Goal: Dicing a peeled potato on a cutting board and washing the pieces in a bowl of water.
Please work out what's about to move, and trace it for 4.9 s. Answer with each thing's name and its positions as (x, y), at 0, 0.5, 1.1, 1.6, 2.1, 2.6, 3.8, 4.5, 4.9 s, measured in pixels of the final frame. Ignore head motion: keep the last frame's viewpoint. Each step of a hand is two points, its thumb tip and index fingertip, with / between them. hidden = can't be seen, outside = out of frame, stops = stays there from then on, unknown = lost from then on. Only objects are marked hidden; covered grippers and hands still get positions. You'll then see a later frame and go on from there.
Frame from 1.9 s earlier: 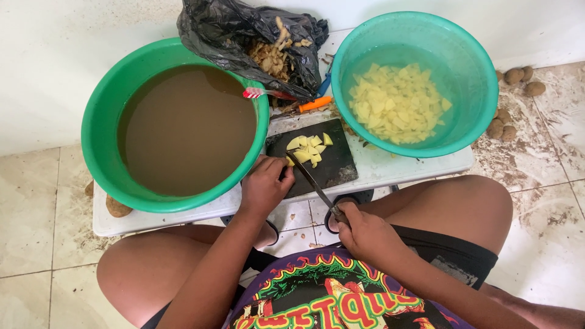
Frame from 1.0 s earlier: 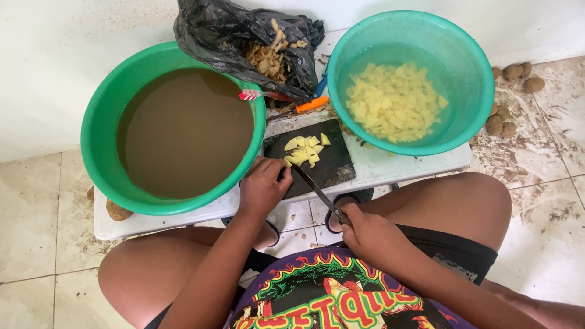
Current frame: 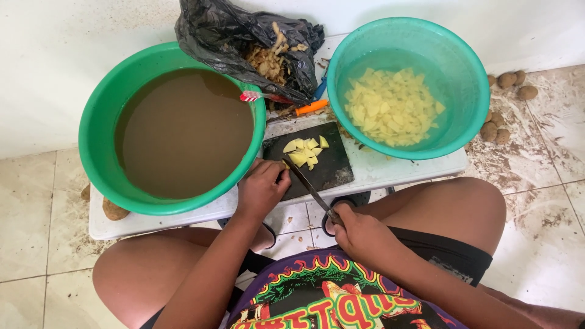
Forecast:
kitchen knife with wooden handle: (318, 198) (319, 198) (319, 198) (318, 198) (317, 199) (330, 208) (364, 183) (311, 187) (319, 188)
peeled potato chunk: (291, 145) (291, 145) (291, 145) (291, 145) (291, 145) (291, 145) hidden (267, 181) (285, 163)
left hand: (283, 168)/(284, 171) (283, 169)/(284, 170) (283, 169)/(284, 170) (281, 169)/(284, 171) (282, 169)/(284, 172) (281, 168)/(285, 168) (320, 132)/(316, 132) (265, 185)/(265, 177) (286, 165)/(283, 162)
right hand: (338, 227)/(339, 217) (341, 224)/(339, 216) (340, 229)/(339, 216) (338, 228)/(338, 216) (332, 225)/(337, 222) (354, 234)/(350, 228) (372, 216)/(376, 200) (321, 216)/(330, 212) (330, 219)/(336, 210)

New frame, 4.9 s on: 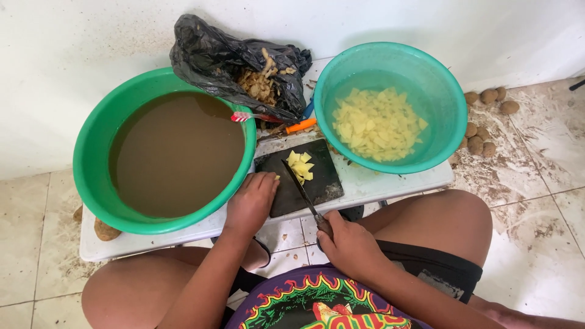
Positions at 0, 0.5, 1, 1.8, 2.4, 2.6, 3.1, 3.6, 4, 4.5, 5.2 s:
right hand: (320, 234)/(327, 225) (317, 236)/(321, 221) (316, 234)/(317, 217) (317, 238)/(322, 229) (320, 241)/(322, 222) (319, 241)/(321, 223) (320, 242)/(323, 233) (330, 240)/(330, 225) (323, 241)/(327, 226) (322, 242)/(326, 226) (322, 237)/(326, 233)

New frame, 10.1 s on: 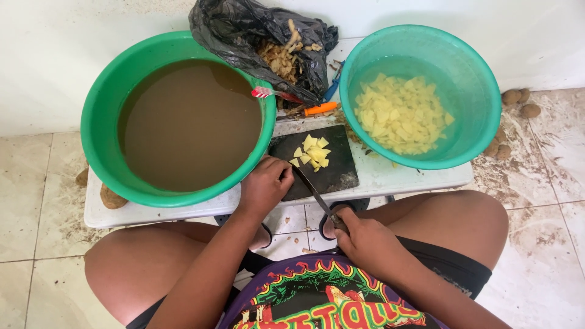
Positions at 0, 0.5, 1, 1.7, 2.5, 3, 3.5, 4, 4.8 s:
kitchen knife with wooden handle: (322, 203) (320, 201) (319, 203) (320, 201) (321, 202) (324, 205) (350, 199) (345, 200) (335, 191)
left hand: (282, 166)/(286, 173) (282, 169)/(286, 173) (282, 167)/(284, 175) (282, 169)/(284, 170) (282, 169)/(284, 172) (281, 168)/(281, 173) (297, 174)/(301, 161) (299, 183)/(298, 159) (303, 165)/(308, 136)
right hand: (339, 231)/(338, 219) (338, 235)/(339, 221) (337, 233)/(336, 223) (338, 235)/(340, 221) (342, 235)/(343, 224) (344, 231)/(341, 222) (373, 236)/(373, 213) (368, 236)/(367, 211) (350, 204)/(344, 195)

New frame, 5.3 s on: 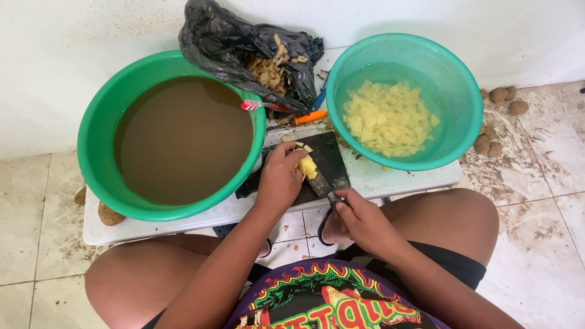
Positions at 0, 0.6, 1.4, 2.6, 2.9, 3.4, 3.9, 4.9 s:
kitchen knife with wooden handle: (327, 191) (409, 124) (437, 116) (344, 179) (336, 183) (331, 188) (431, 146) (341, 195)
small pile of diced potato: (306, 164) (393, 96) hidden hidden hidden hidden hidden hidden
few diced potato bits: (297, 144) (297, 144) (297, 144) (298, 153) (297, 154) (300, 154) (412, 87) hidden
left hand: (294, 169)/(305, 152) (374, 91)/(394, 83) (386, 112)/(393, 109) (292, 169)/(294, 149) (291, 167)/(293, 149) (293, 162)/(302, 153) (376, 110)/(390, 112) (281, 187)/(280, 171)
right hand: (342, 203)/(336, 196) (427, 136)/(416, 131) (454, 130)/(446, 127) (358, 196)/(360, 184) (350, 198)/(348, 186) (349, 203)/(343, 191) (450, 172)/(449, 157) (361, 217)/(359, 201)

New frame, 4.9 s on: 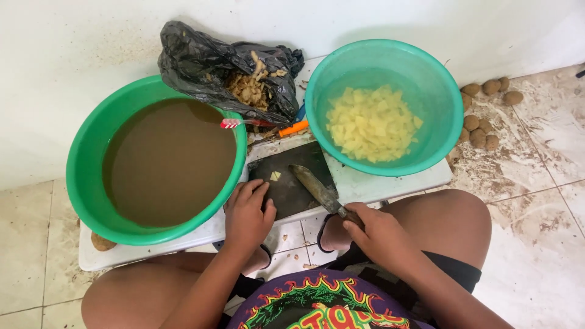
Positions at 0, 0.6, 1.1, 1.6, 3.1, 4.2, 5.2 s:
kitchen knife with wooden handle: (332, 202) (316, 207) (318, 209) (355, 185) (307, 179) stops
single thin potato bit: (275, 175) (272, 177) (279, 181) (314, 136) hidden hidden hidden
large heap of diced potato: (372, 123) (372, 123) (372, 123) (372, 123) (373, 109) (391, 92) (374, 130)
left hand: (268, 200)/(267, 184) (269, 196)/(271, 180) (264, 196)/(273, 186) (264, 200)/(270, 186) (367, 126)/(364, 93) (377, 91)/(374, 91) (366, 151)/(356, 128)
right hand: (348, 224)/(347, 209) (333, 221)/(329, 208) (338, 222)/(333, 213) (381, 214)/(369, 197) (363, 117)/(378, 95) (391, 103)/(397, 98) (363, 139)/(380, 134)

